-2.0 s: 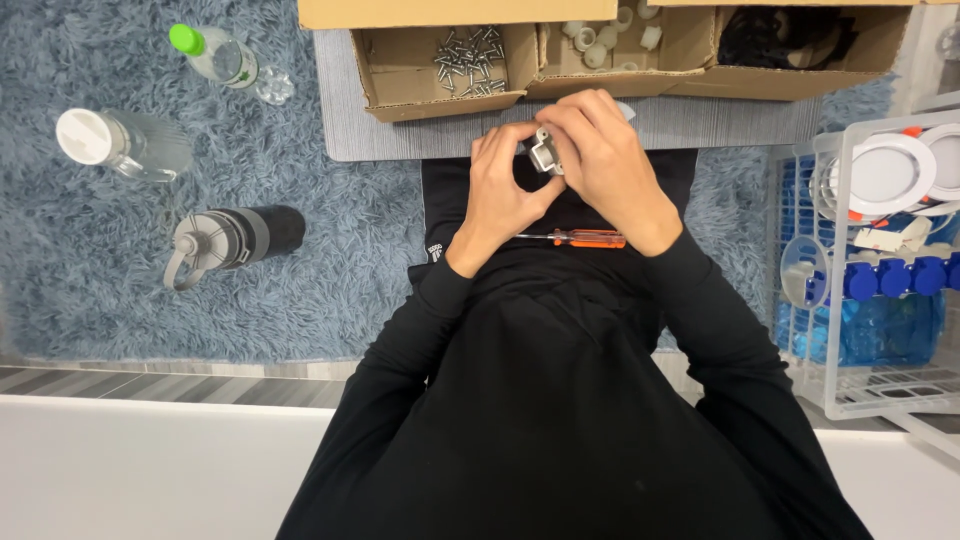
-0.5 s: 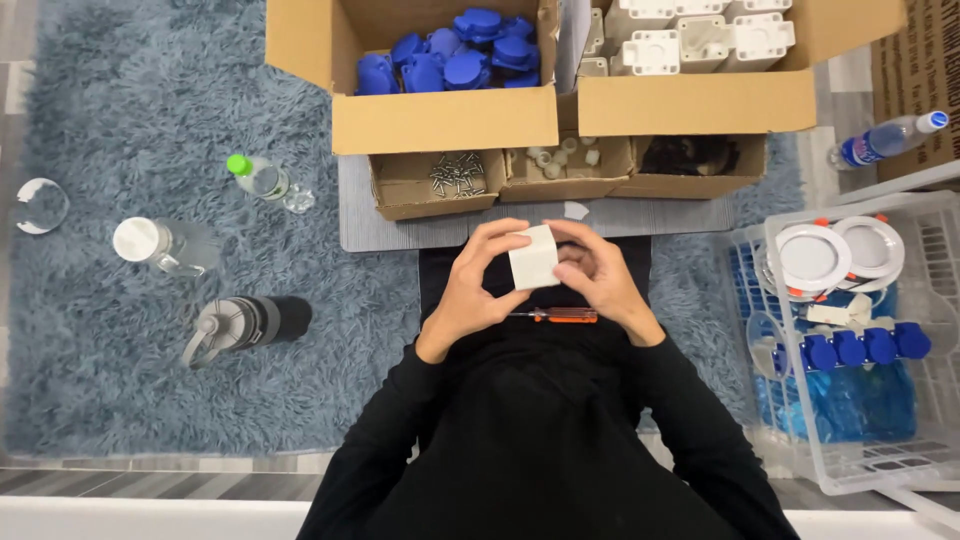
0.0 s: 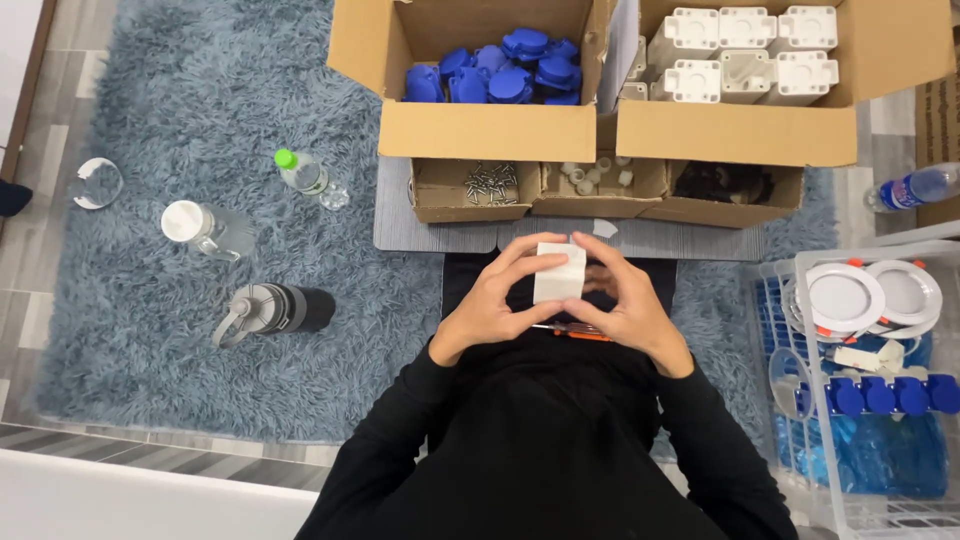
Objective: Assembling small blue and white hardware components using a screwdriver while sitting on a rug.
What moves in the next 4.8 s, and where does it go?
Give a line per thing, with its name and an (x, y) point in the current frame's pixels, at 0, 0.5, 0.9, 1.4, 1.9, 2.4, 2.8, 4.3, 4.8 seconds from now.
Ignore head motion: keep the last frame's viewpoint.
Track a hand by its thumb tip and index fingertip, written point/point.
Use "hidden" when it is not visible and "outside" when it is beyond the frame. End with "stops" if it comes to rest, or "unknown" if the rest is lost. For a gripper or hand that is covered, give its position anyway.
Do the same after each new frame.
white plastic housing: (559, 273) (560, 270) (559, 274) (561, 270) (562, 265) (661, 72) (640, 72) hidden (634, 102)
left hand: (562, 306)/(569, 253) (552, 299)/(555, 248) (549, 290)/(549, 229) (564, 303)/(560, 248) (563, 297)/(563, 243) (558, 277)/(557, 244) (557, 276)/(555, 246) (566, 270)/(564, 256) (561, 277)/(561, 264)
right hand: (564, 308)/(577, 236) (564, 320)/(582, 230) (566, 305)/(578, 245) (589, 279)/(582, 228) (572, 300)/(567, 271) (681, 108)/(705, 45) (656, 90)/(666, 40) unknown

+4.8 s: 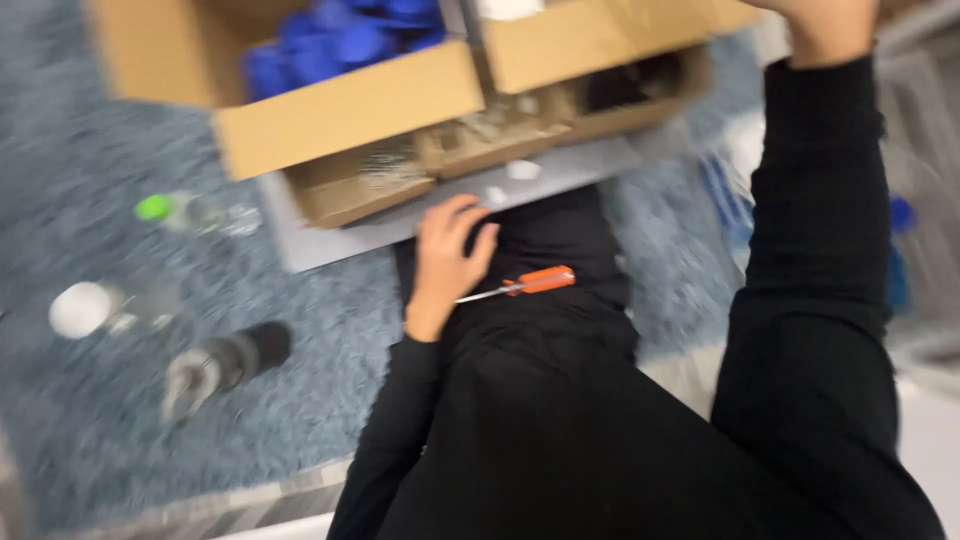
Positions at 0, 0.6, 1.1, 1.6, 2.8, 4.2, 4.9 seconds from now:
left hand: (491, 225)/(487, 213) (482, 231)/(479, 215) (480, 234)/(474, 214) (489, 230)/(485, 212) (463, 212)/(465, 192) stops

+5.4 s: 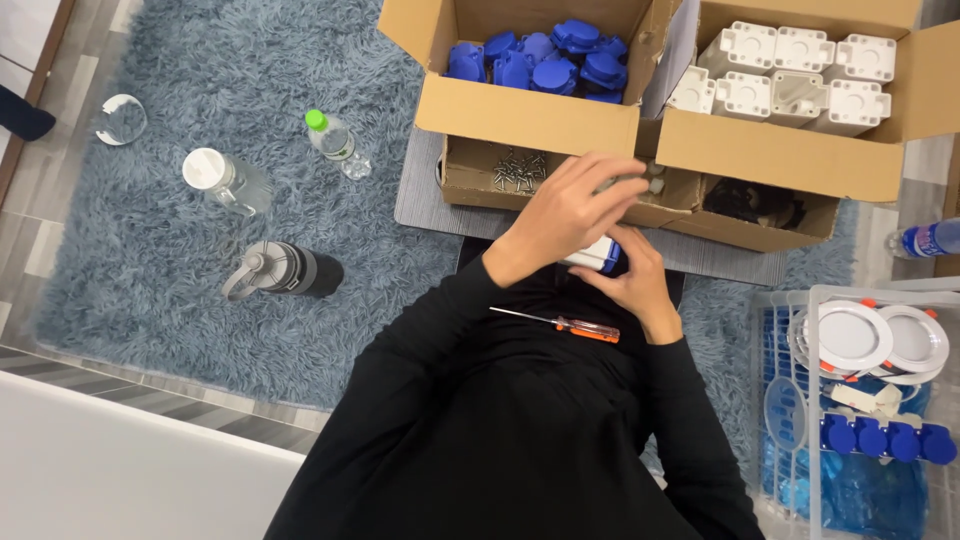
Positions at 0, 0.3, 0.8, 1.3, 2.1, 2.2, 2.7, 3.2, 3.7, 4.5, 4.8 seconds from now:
orange-handled screwdriver: (561, 322) (561, 322) (561, 322) (564, 325) (712, 297) (708, 294) (699, 292) stops
left hand: (634, 197)/(646, 184) (613, 265)/(620, 241) (597, 262)/(603, 232) (597, 262)/(601, 233) (600, 258)/(605, 228) (599, 258)/(605, 228) (592, 258)/(603, 221) stops
right hand: (574, 270)/(600, 230) (580, 267)/(601, 228) (611, 286)/(625, 251) (580, 340)/(581, 320) (764, 314)/(774, 310) (760, 312)/(769, 306) (738, 306)/(738, 297) (744, 297)/(736, 291) (745, 295)/(734, 293) (733, 316)/(750, 293) (745, 294)/(739, 287)

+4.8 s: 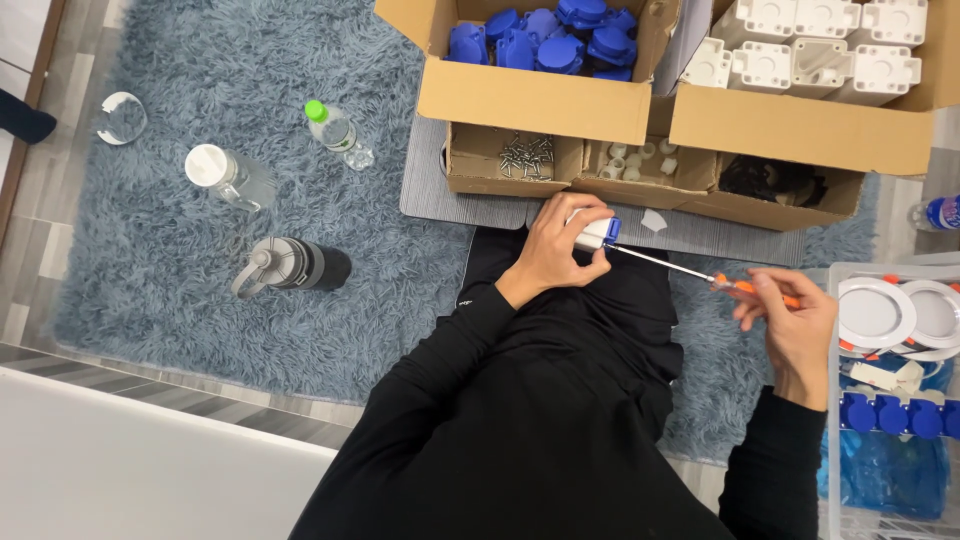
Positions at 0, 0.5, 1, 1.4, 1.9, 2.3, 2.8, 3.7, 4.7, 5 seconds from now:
orange-handled screwdriver: (713, 279) (712, 281) (714, 281) (712, 279) (714, 280) (719, 281) (724, 282) (730, 284) (741, 273) (737, 270)
right hand: (760, 279)/(754, 272) (757, 284)/(750, 274) (761, 280)/(755, 272) (765, 286)/(756, 268) (765, 289)/(763, 267) (763, 297)/(772, 276) (766, 303)/(773, 284) (773, 305)/(782, 291) (792, 306)/(798, 283) (802, 294)/(804, 282)

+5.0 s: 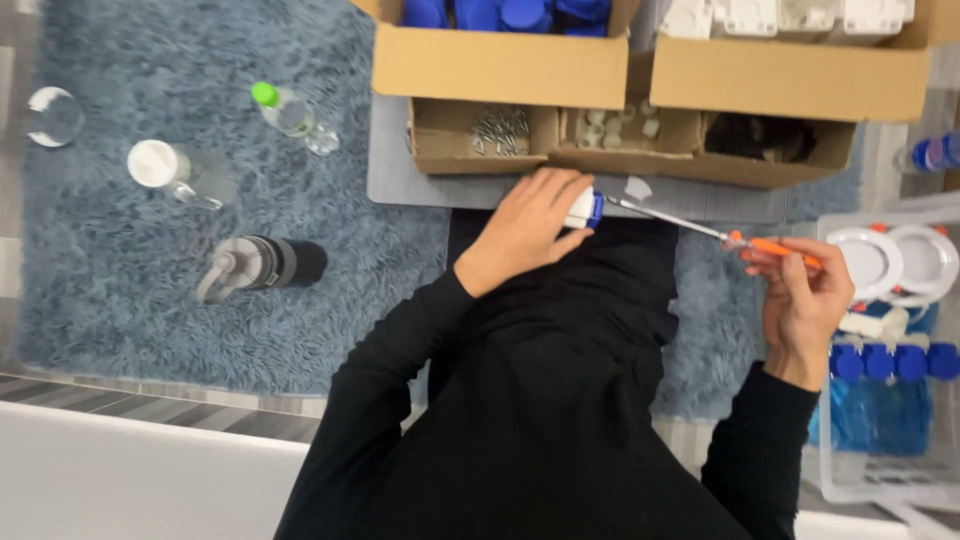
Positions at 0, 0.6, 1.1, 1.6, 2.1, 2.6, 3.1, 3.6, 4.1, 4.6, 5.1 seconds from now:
orange-handled screwdriver: (723, 235) (709, 239) (703, 239) (705, 242) (700, 240) (693, 243) (697, 244) stops
left hand: (585, 229)/(588, 176) (570, 219)/(589, 198) (576, 225)/(591, 197) (588, 217)/(592, 203) (587, 217)/(592, 203) (584, 216)/(592, 202) stops
right hand: (790, 255)/(792, 243) (777, 251)/(778, 242) (773, 249)/(772, 239) (773, 247)/(768, 241) (770, 246)/(760, 243) (744, 257)/(738, 241) (732, 268)/(743, 247) (733, 265)/(750, 240) (731, 269)/(750, 248) (743, 259)/(749, 246) (741, 255)/(742, 243)

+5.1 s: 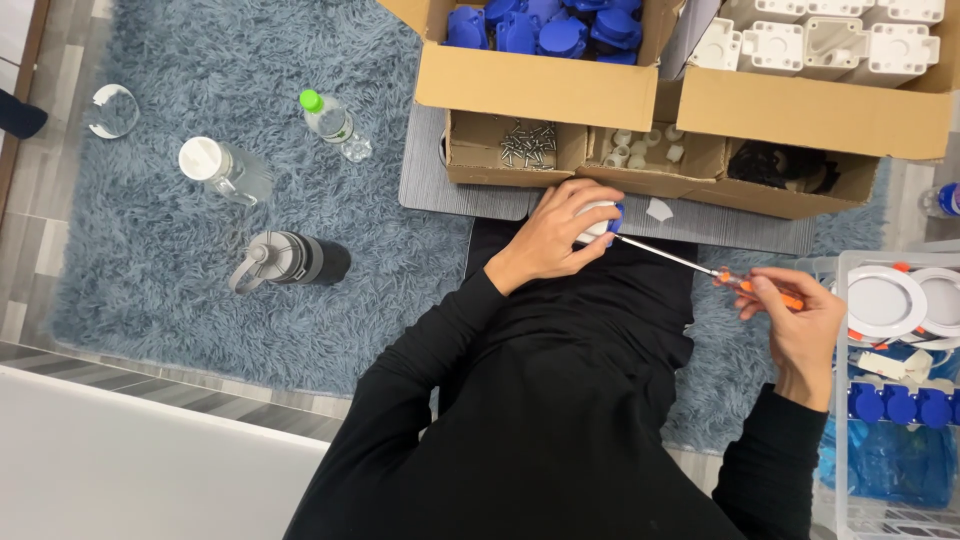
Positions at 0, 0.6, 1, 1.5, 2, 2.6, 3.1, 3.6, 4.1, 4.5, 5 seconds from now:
orange-handled screwdriver: (715, 274) (718, 273) (716, 276) (716, 277) (719, 271) (731, 272) (745, 271) (748, 261) (739, 260) (737, 265) (723, 264)
left hand: (608, 236)/(617, 216) (607, 237)/(620, 213) (607, 237)/(619, 213) (601, 241)/(618, 213) (602, 241)/(618, 214) (611, 233)/(623, 218) (567, 174)/(570, 166) (607, 248)/(618, 202) (599, 251)/(617, 200) (595, 240)/(614, 213) (607, 236)/(615, 215)
right hand: (758, 283)/(759, 271) (756, 289)/(767, 272) (762, 281)/(760, 272) (767, 277)/(756, 271) (753, 298)/(767, 279) (764, 303)/(783, 293) (781, 297)/(798, 285) (782, 298)/(805, 279) (800, 282)/(805, 270) (800, 281)/(803, 273) (786, 277)/(792, 269)

